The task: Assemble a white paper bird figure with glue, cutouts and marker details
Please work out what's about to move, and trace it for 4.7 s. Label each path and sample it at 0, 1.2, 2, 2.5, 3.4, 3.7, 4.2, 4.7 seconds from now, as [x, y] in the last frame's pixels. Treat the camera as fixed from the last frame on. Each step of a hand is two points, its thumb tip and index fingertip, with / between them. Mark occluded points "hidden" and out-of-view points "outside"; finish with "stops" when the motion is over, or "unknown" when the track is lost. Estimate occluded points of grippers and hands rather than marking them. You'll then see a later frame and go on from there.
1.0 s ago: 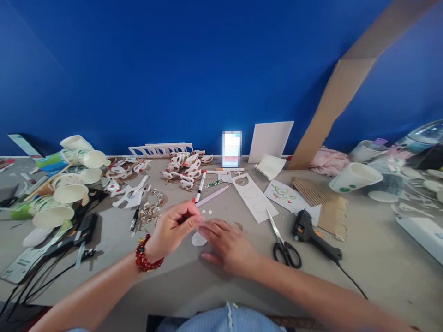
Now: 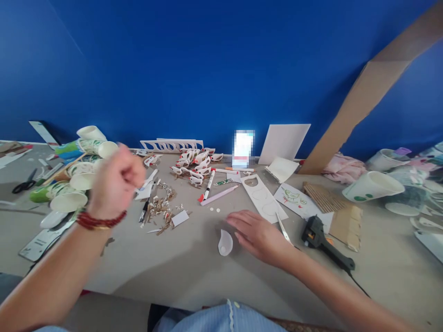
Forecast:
left hand: [125, 147]/[120, 173] [162, 198]/[165, 192] [178, 191]/[193, 197] [198, 212]/[201, 204] [206, 215]/[208, 211] [195, 204]/[198, 201] [191, 205]/[193, 202] [175, 203]/[178, 201]
right hand: [239, 233]/[225, 223] [241, 219]/[230, 215] [222, 209]/[216, 211] [223, 210]/[220, 210] [212, 223]/[212, 226] [235, 196]/[235, 204] [206, 210]/[207, 217] [203, 205]/[206, 213]

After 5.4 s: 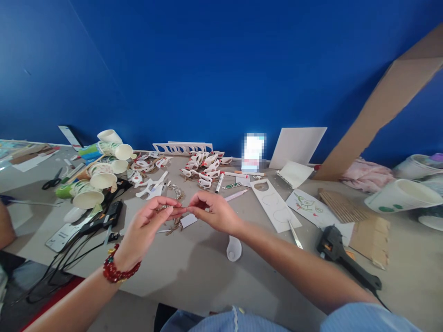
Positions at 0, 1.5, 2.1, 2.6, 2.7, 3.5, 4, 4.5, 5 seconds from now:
black hot glue gun: [337, 249] hidden [344, 254] [394, 251] [403, 251] [276, 219] [266, 233] [264, 233] [264, 236]
left hand: [173, 208]/[177, 203] [227, 214]/[229, 215] [230, 216]/[232, 221] [229, 216]/[233, 220] [230, 216]/[234, 219] [226, 220]/[229, 209] [228, 221]/[237, 207] stops
right hand: [189, 209]/[191, 212] [282, 210]/[283, 215] [346, 265]/[346, 253] unknown

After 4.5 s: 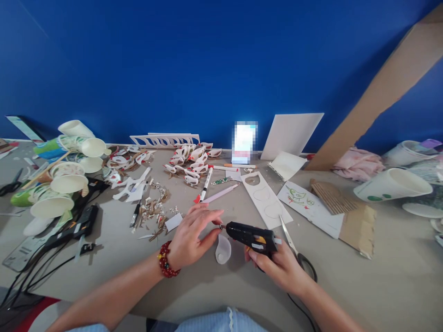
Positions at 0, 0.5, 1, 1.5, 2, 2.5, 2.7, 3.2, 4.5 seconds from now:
black hot glue gun: [254, 240] [254, 243] [252, 248] [249, 255] [267, 236] [310, 225] [337, 239] [365, 255] [354, 253]
white teardrop bird body cutout: [223, 250] [223, 250] [223, 250] [223, 250] [223, 250] [223, 250] [223, 250] [223, 250] [234, 235]
tiny white round cutout: [221, 227] [221, 226] [221, 225] [219, 224] [218, 222] [222, 234] [223, 234] [223, 238] [214, 231]
left hand: [216, 228]/[225, 213] [217, 228]/[224, 212] [216, 227]/[220, 209] [216, 227]/[219, 210] [214, 225]/[217, 207] [217, 234]/[222, 233] [217, 235]/[222, 234] [218, 238]/[222, 238] [210, 233]/[215, 233]
right hand: [251, 250]/[250, 259] [251, 252]/[249, 256] [251, 254]/[249, 250] [250, 261]/[246, 252] [258, 250]/[251, 252] [297, 233]/[288, 235] [322, 243]/[322, 243] [365, 265]/[374, 261] [244, 237]/[229, 221]

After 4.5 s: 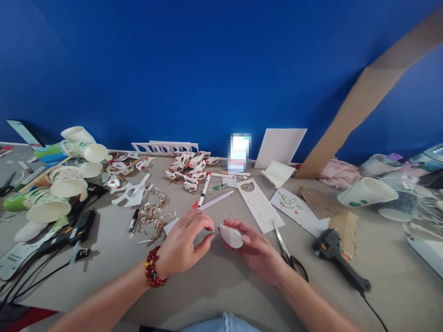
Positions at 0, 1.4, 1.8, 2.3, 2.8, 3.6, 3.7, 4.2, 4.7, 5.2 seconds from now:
white teardrop bird body cutout: [232, 237] [244, 237] [241, 236] [240, 237] [239, 237] [240, 237] [240, 237] [237, 233] [229, 231] [219, 224]
left hand: [209, 233]/[215, 233] [239, 231]/[247, 232] [243, 236]/[251, 229] [241, 232]/[248, 231] [240, 231]/[246, 232] [241, 232]/[247, 231] [241, 232]/[247, 230] [232, 233]/[236, 229] [220, 237]/[230, 222] [215, 230]/[221, 218]
right hand: [241, 237]/[227, 223] [247, 228]/[240, 229] [249, 227]/[235, 231] [247, 228]/[233, 231] [245, 229]/[233, 230] [246, 228]/[234, 231] [246, 227]/[233, 230] [245, 221]/[229, 234] [235, 235]/[235, 220] [245, 231]/[243, 232]

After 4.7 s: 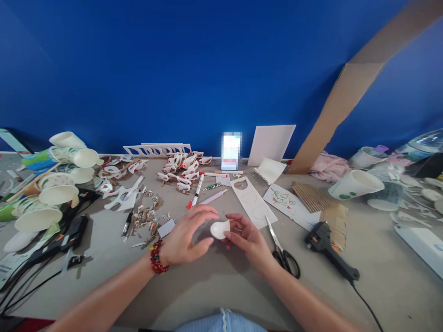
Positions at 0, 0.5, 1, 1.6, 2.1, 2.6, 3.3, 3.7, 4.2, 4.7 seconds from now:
white teardrop bird body cutout: [220, 230] [210, 223] [214, 233] [218, 233] stops
left hand: [211, 236]/[221, 221] [207, 230]/[212, 217] [212, 240]/[216, 227] [219, 240]/[221, 239] [213, 237]/[218, 243] [217, 239]/[218, 237] [215, 235]/[215, 241] stops
right hand: [226, 233]/[227, 218] [237, 228]/[236, 229] [237, 235]/[234, 240] [230, 242]/[226, 243] [227, 243]/[225, 238] [226, 240]/[229, 239] [229, 239]/[227, 240] [228, 239]/[226, 240] [228, 238]/[225, 239] [228, 235]/[225, 235]

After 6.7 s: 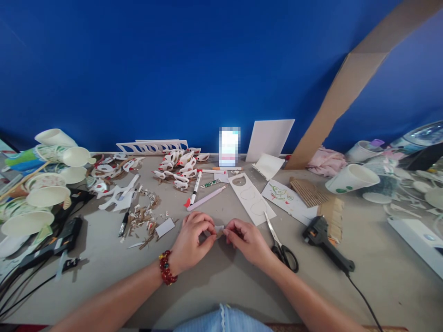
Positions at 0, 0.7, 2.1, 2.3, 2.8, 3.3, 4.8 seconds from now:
black hot glue gun: [322, 238] [322, 238] [373, 237] [380, 234] [244, 234] stops
small brown cardboard sliver: [219, 233] [214, 233] [220, 230] [218, 229] [210, 221] stops
left hand: [213, 234]/[215, 237] [214, 230]/[214, 239] [215, 231]/[214, 241] [212, 229]/[212, 239] [203, 221]/[205, 226] stops
right hand: [225, 230]/[227, 239] [233, 237]/[223, 237] [368, 243]/[360, 230] [360, 235]/[336, 224] [238, 244]/[234, 244] [237, 247]/[237, 250] [240, 244]/[242, 250]

